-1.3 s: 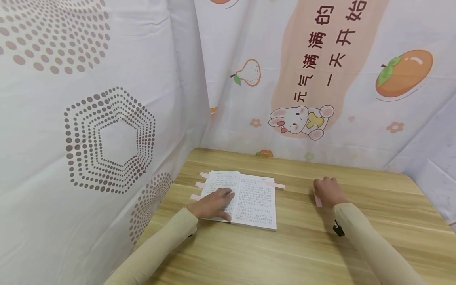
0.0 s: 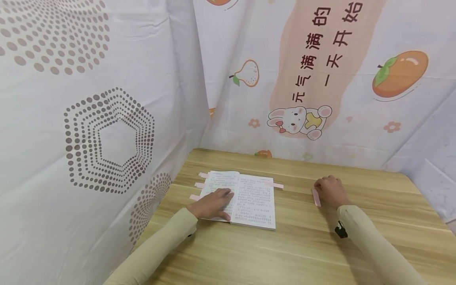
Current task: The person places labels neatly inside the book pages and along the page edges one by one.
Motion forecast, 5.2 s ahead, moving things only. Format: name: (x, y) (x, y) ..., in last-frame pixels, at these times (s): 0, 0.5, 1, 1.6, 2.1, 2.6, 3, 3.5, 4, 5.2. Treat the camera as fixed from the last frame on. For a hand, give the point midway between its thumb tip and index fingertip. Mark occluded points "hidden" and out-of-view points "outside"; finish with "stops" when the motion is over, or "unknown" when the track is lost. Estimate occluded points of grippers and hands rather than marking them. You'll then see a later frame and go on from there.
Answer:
pink sticky label: hidden hidden hidden hidden (292, 190) (283, 194) (278, 195) (271, 198) stops
right hand: (316, 189) (312, 190) (306, 192) (300, 191) (290, 192) (281, 192) (275, 196) (269, 200) (269, 203) (268, 207)

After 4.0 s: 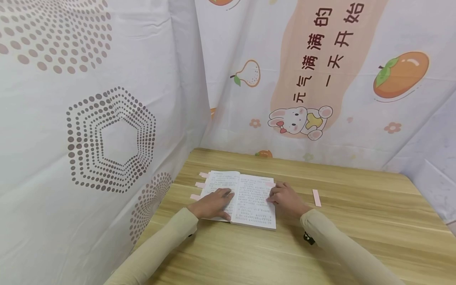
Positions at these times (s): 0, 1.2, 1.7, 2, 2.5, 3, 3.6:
paperback book with green cover: (237, 199) (237, 199) (238, 197) (239, 196) (245, 196) (251, 195) hidden
pink sticky label: (271, 200) (269, 200) (272, 202) (274, 202) (277, 203) stops
left hand: (230, 209) (230, 209) (228, 217) (222, 214) (218, 207) (232, 205) unknown
right hand: (269, 203) (269, 207) (274, 207) (281, 207) (286, 206) (288, 207) unknown

